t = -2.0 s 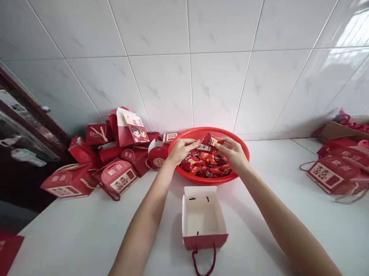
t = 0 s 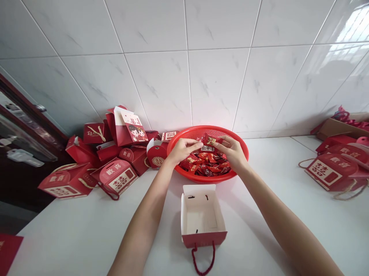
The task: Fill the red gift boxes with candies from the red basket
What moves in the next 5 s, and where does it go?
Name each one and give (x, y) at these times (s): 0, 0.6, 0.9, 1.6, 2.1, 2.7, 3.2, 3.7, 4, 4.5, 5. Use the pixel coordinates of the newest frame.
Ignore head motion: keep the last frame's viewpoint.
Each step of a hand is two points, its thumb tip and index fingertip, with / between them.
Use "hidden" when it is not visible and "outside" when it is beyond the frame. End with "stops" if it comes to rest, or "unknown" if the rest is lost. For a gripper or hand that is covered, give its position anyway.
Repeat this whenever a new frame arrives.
red candy packet with white and black label: (207, 148) (207, 147) (208, 147) (211, 143) (214, 141) stops
red candy packet with gold lettering: (211, 141) (209, 139) (210, 140) (216, 135) (219, 134) stops
left hand: (206, 145)/(203, 148) (204, 143)/(201, 149) (204, 144)/(201, 149) (191, 137)/(193, 137) (191, 153)/(193, 145) (196, 154)/(197, 147) (193, 147)/(194, 141) (196, 145)/(195, 139) (199, 145)/(195, 137) (196, 140)/(194, 135) (198, 146)/(195, 136)
right hand: (212, 141)/(214, 142) (211, 140)/(218, 148) (212, 141)/(218, 147) (216, 137)/(218, 141) (220, 135)/(221, 137) stops

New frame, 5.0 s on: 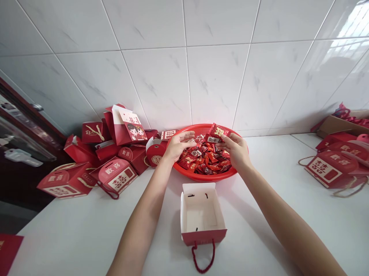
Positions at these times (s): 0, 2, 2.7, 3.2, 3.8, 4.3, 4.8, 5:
red candy packet with white and black label: (214, 140) (209, 150) (210, 153) (211, 154) hidden hidden hidden hidden
red candy packet with gold lettering: (219, 132) (212, 141) (213, 142) (211, 144) (210, 147) stops
red and white giraffe-pattern candy packet: (197, 139) (202, 140) (202, 142) (202, 146) (200, 151) (197, 147) stops
right hand: (219, 134)/(220, 136) (210, 140)/(220, 146) (208, 144)/(215, 147) (207, 144)/(215, 150) (206, 147)/(210, 152) (208, 142)/(214, 148) stops

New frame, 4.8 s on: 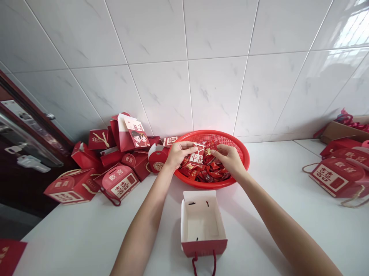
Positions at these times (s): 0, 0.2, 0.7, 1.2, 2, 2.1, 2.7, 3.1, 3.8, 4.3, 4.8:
red candy packet with white and black label: hidden hidden hidden hidden hidden hidden (217, 157) (216, 159) (228, 150) (226, 150) (230, 148)
red candy packet with gold lettering: (208, 152) (208, 152) (207, 150) (207, 152) (206, 148) (207, 148) (209, 152) (209, 154) (227, 158) stops
red and white giraffe-pattern candy packet: (197, 154) (196, 154) (191, 149) (197, 155) (198, 156) (198, 156) (200, 147) (200, 147) (215, 141) (214, 143) (218, 139)
left hand: (201, 149)/(197, 146) (200, 147)/(196, 144) (189, 144)/(192, 141) (206, 152)/(205, 152) (204, 149)/(203, 149) (205, 150)/(204, 149) (198, 147)/(200, 142) (199, 148)/(199, 137) (197, 157)/(197, 152) (198, 157)/(197, 157) (185, 147)/(187, 146)
right hand: (209, 149)/(213, 154) (209, 149)/(214, 154) (208, 148)/(213, 154) (207, 149)/(210, 152) (211, 149)/(213, 150) (211, 149)/(213, 150) (214, 148)/(216, 148) (211, 151)/(214, 150) (224, 141)/(227, 142) (223, 143)/(227, 143) (228, 140)/(231, 141)

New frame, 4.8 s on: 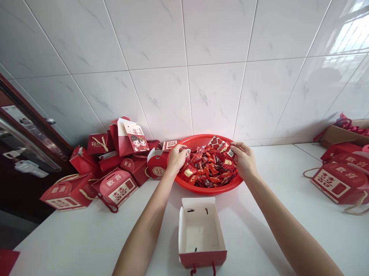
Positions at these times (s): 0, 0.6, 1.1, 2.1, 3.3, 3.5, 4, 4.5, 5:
red candy packet with white and black label: (230, 153) (230, 152) (230, 152) (232, 150) (237, 148) stops
red and white giraffe-pattern candy packet: (218, 144) (218, 143) (218, 144) (220, 142) (229, 138) (230, 138) (231, 137) (229, 138) (226, 138)
left hand: (185, 151)/(187, 150) (188, 152)/(192, 153) (196, 154)/(200, 156) (206, 152)/(209, 148) (211, 157)/(214, 159) (220, 165)/(220, 164) (209, 156)/(214, 157) (213, 147)/(211, 147) (206, 143)/(205, 144)
right hand: (228, 145)/(231, 146) (229, 144)/(231, 145) (230, 143)/(231, 144) (231, 143)/(233, 145) (240, 142)/(242, 143) (241, 143)/(242, 143) (242, 142)/(244, 143) (242, 143)/(242, 143) (238, 143)/(240, 144)

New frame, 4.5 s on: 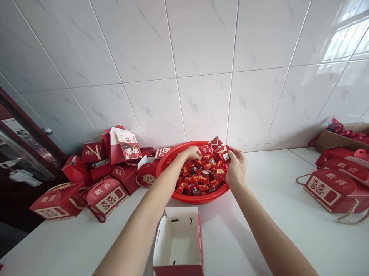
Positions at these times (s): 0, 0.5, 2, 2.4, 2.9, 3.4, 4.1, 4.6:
red candy packet with white and black label: (225, 155) (224, 156) (214, 174) (199, 183) (203, 181) (197, 182) (202, 192) (227, 250)
red candy packet with gold lettering: (220, 171) (221, 172) (213, 186) (204, 198) (204, 198) (195, 196) (205, 208) (240, 251)
red and white giraffe-pattern candy packet: (217, 145) (215, 146) (198, 185) (185, 198) (185, 198) (178, 193) (183, 207) (225, 275)
red candy packet with white lettering: hidden (194, 152) (180, 178) (178, 176) (178, 169) (174, 166) (157, 199) (172, 246)
left hand: (206, 153)/(203, 153) (196, 150)/(196, 151) (188, 167)/(187, 163) (186, 161)/(190, 158) (180, 163)/(182, 157) (177, 161)/(178, 157) (162, 192)/(169, 193) (176, 232)/(182, 253)
right hand: (229, 151)/(230, 150) (225, 150)/(228, 151) (202, 164)/(203, 163) (186, 172)/(191, 175) (189, 169)/(195, 169) (185, 166)/(190, 168) (186, 179)/(189, 176) (204, 256)/(184, 259)

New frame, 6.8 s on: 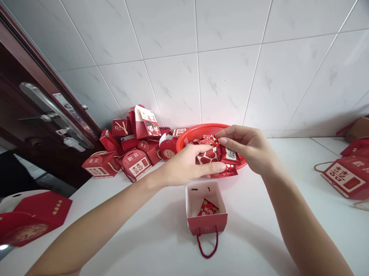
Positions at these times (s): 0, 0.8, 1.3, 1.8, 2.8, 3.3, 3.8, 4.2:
red candy packet with white and black label: (231, 155) (229, 166) (215, 205) (214, 204) (211, 200) (203, 198) (203, 202) (199, 205)
red candy packet with gold lettering: (228, 169) (213, 164) (201, 205) (195, 216) (202, 214) stops
red and white giraffe-pattern candy packet: (208, 156) (198, 155) (193, 257) (194, 266) (191, 258) (191, 252) (192, 245) (198, 181)
left hand: (227, 166)/(223, 162) (198, 152)/(202, 160) (186, 246)/(181, 266) (184, 260)/outside (184, 255)/(185, 269) unknown
right hand: (218, 137)/(217, 140) (218, 151)/(215, 152) (211, 186)/(211, 197) (209, 221)/(201, 223) (208, 172)/(205, 186) (213, 181)/(211, 195) (214, 193)/(214, 205) (198, 185)/(204, 182)

